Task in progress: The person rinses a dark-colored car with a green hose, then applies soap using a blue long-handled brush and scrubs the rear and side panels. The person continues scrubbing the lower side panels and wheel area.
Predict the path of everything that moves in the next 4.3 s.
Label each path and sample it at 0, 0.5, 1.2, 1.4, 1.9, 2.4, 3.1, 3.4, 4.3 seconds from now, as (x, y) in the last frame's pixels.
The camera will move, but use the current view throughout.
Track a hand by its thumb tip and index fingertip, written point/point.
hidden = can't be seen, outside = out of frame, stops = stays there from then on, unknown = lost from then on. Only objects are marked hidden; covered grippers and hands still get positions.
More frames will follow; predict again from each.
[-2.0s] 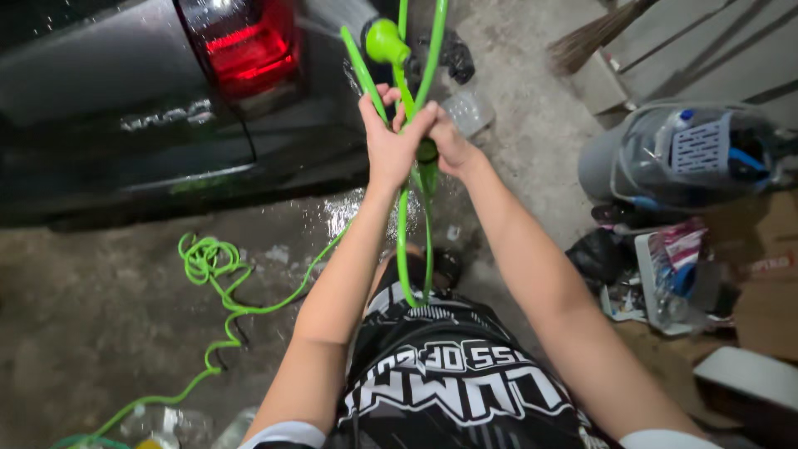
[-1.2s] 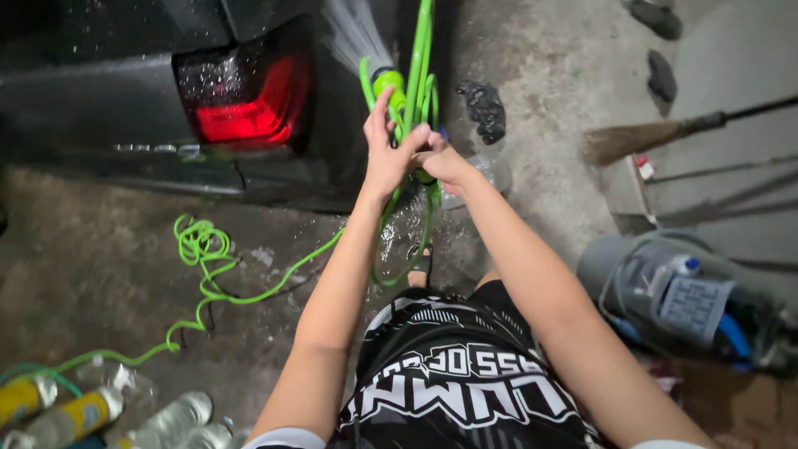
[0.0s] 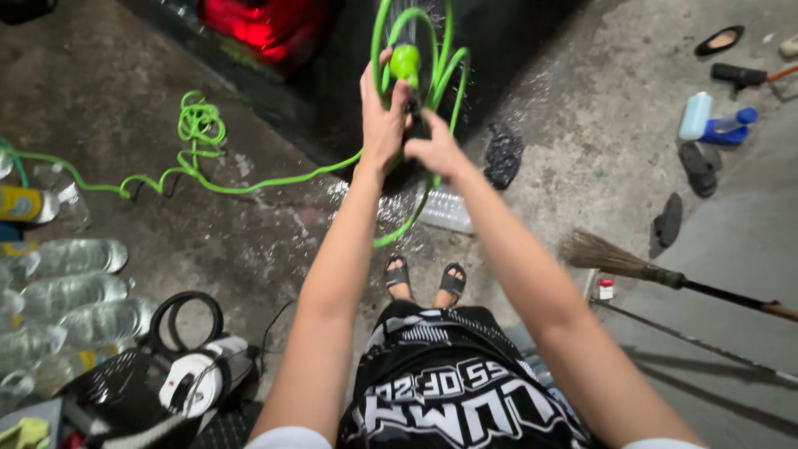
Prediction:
green hose with spray nozzle: (410, 100) (390, 141) (380, 206) (379, 211) (366, 224) stops
blue long-handled wash brush: hidden (415, 159) (415, 159) (415, 159) (415, 159) (415, 159) (407, 153) (408, 161) (448, 137)
left hand: (403, 83)/(385, 55) (399, 167)/(389, 136) (380, 212)/(376, 206) (377, 217)/(372, 203) (367, 209)/(356, 192) (385, 186)/(382, 172) (388, 162)/(385, 154) (381, 171)/(379, 166) (414, 156)/(411, 146)
right hand: (408, 149)/(408, 125) (374, 178)/(380, 143) (369, 231)/(375, 215) (366, 231)/(371, 219) (370, 204)/(377, 190) (379, 182)/(389, 169) (401, 163)/(413, 153) (405, 167)/(416, 159) (444, 151)/(438, 159)

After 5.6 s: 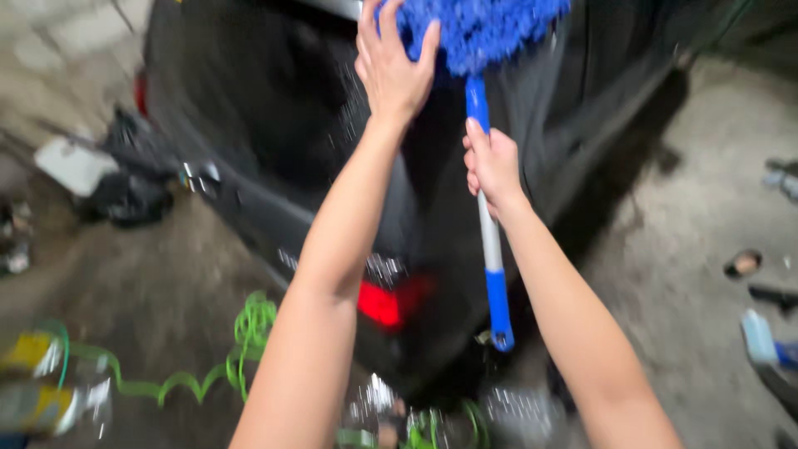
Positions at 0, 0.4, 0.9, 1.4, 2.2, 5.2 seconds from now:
blue long-handled wash brush: (476, 102) (449, 35) (468, 48) (604, 145) (679, 185) outside
translucent soap bottle with yellow cap: hidden outside outside (511, 114) (613, 106) hidden
left hand: (436, 30)/outside outside outside (548, 125)/(537, 114) (637, 112)/(605, 101) outside
right hand: (473, 124)/(469, 148) (442, 53)/(438, 76) (462, 65)/(458, 87) (592, 160)/(592, 179) (670, 198)/(669, 217) outside

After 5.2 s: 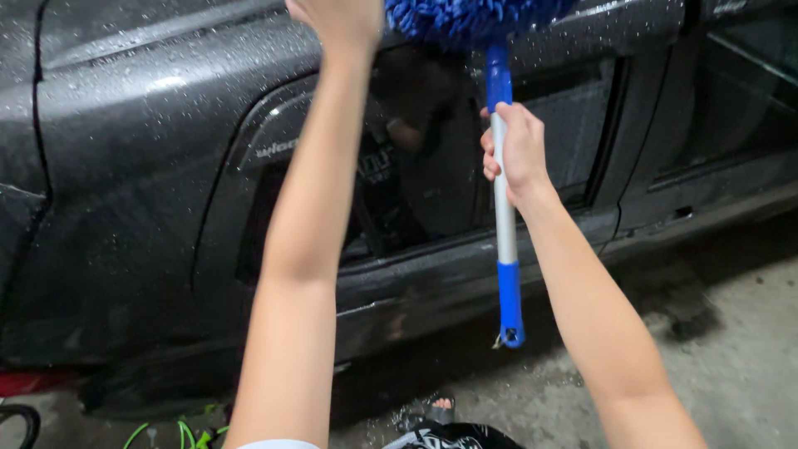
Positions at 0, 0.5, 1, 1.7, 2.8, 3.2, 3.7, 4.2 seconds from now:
blue long-handled wash brush: (499, 87) (507, 103) (488, 55) (436, 36) (619, 128) (542, 168) (326, 233) (304, 270)
right hand: (501, 106)/(485, 118) (498, 103)/(490, 116) (485, 79)/(474, 88) (429, 72)/(433, 43) (624, 269)/(613, 289) (580, 282)/(567, 289) (414, 303)/(424, 298) (325, 330)/(338, 329)

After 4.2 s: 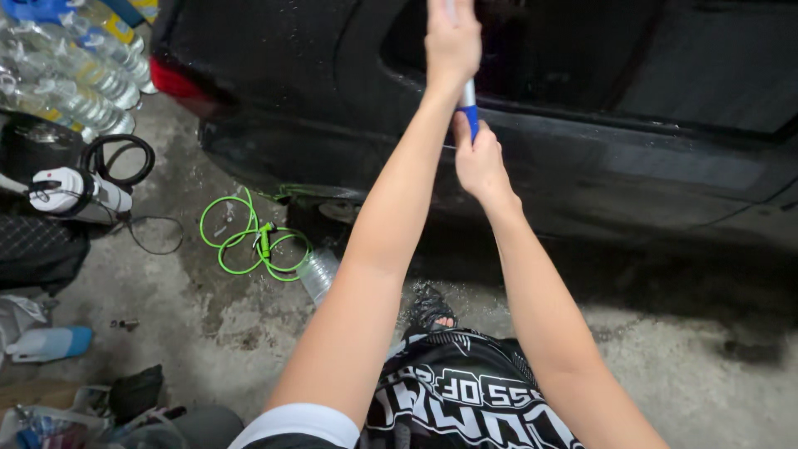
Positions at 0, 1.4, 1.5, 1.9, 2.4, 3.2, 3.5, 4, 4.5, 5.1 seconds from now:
blue long-handled wash brush: (459, 50) (351, 79) (341, 89) (507, 50) (464, 117) (774, 145) (650, 131) (694, 123) outside (663, 134)
left hand: outside (375, 82)/(389, 87) (375, 99)/(391, 101) (532, 58)/(534, 74) (497, 138)/(505, 141) outside/(772, 186) (673, 156)/(653, 165) (729, 136)/(702, 146) outside (628, 114)/(638, 119)
right hand: (459, 114)/(460, 130) (433, 157)/(458, 159) (440, 161)/(469, 160) (576, 151)/(592, 167) (556, 210)/(572, 216) (775, 266)/(758, 292) (678, 244)/(667, 259) (772, 231)/(765, 244) outside (744, 210)/(754, 213)

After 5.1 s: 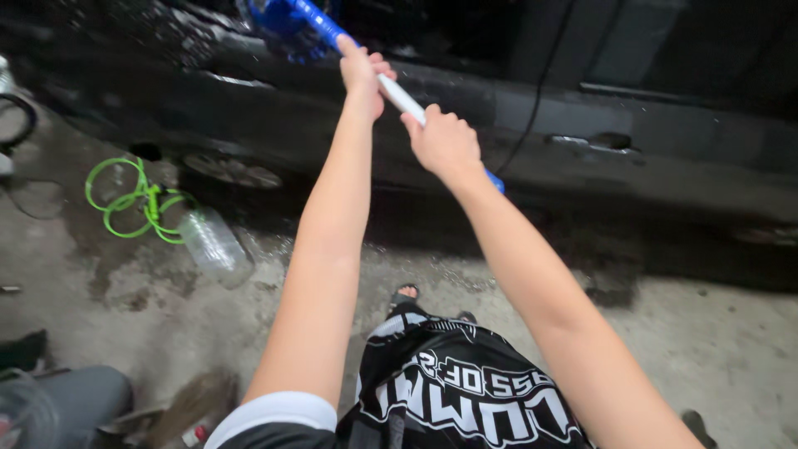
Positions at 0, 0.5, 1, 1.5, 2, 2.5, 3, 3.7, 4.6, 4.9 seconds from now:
blue long-handled wash brush: (355, 52) (470, 68) (572, 69) (514, 56) (594, 26) outside outside (775, 44) outside (751, 30)
left hand: (343, 37)/(370, 46) (465, 55)/(488, 68) (557, 54)/(580, 67) (488, 44)/(525, 64) (603, 22)/(607, 42) outside outside outside/(785, 8) outside outside/(766, 3)
right hand: (410, 119)/(436, 126) (532, 132)/(556, 137) (626, 109)/(651, 122) (561, 86)/(578, 94) (631, 88)/(635, 112) outside (493, 60)/(495, 87) (770, 95)/(734, 137) outside/(760, 100) (723, 91)/(686, 100)

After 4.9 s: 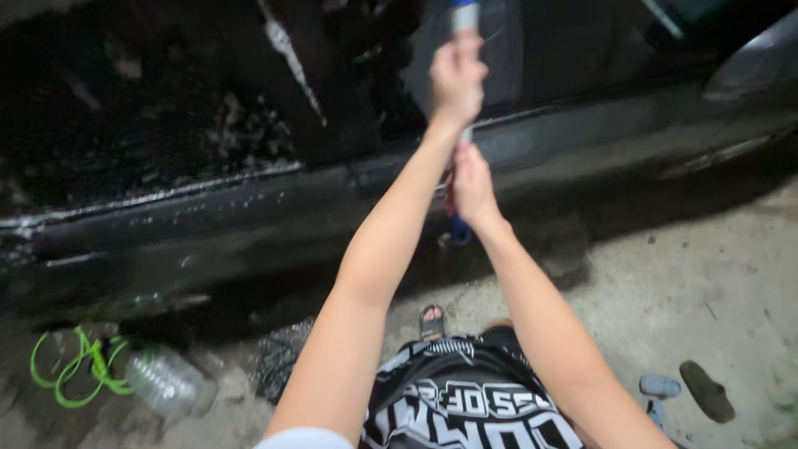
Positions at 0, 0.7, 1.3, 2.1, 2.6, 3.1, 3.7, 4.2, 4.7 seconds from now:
blue long-handled wash brush: (465, 77) (596, 72) (655, 79) (681, 81) (736, 43) outside outside outside outside
left hand: (468, 33)/(476, 43) (601, 36)/(585, 51) (647, 40)/(631, 57) (699, 25)/(673, 37) (727, 11)/(718, 16) outside outside outside unknown
right hand: (463, 140)/(447, 150) (609, 136)/(583, 157) (679, 131)/(639, 159) (696, 115)/(658, 152) (772, 100)/(752, 145) outside outside outside outside

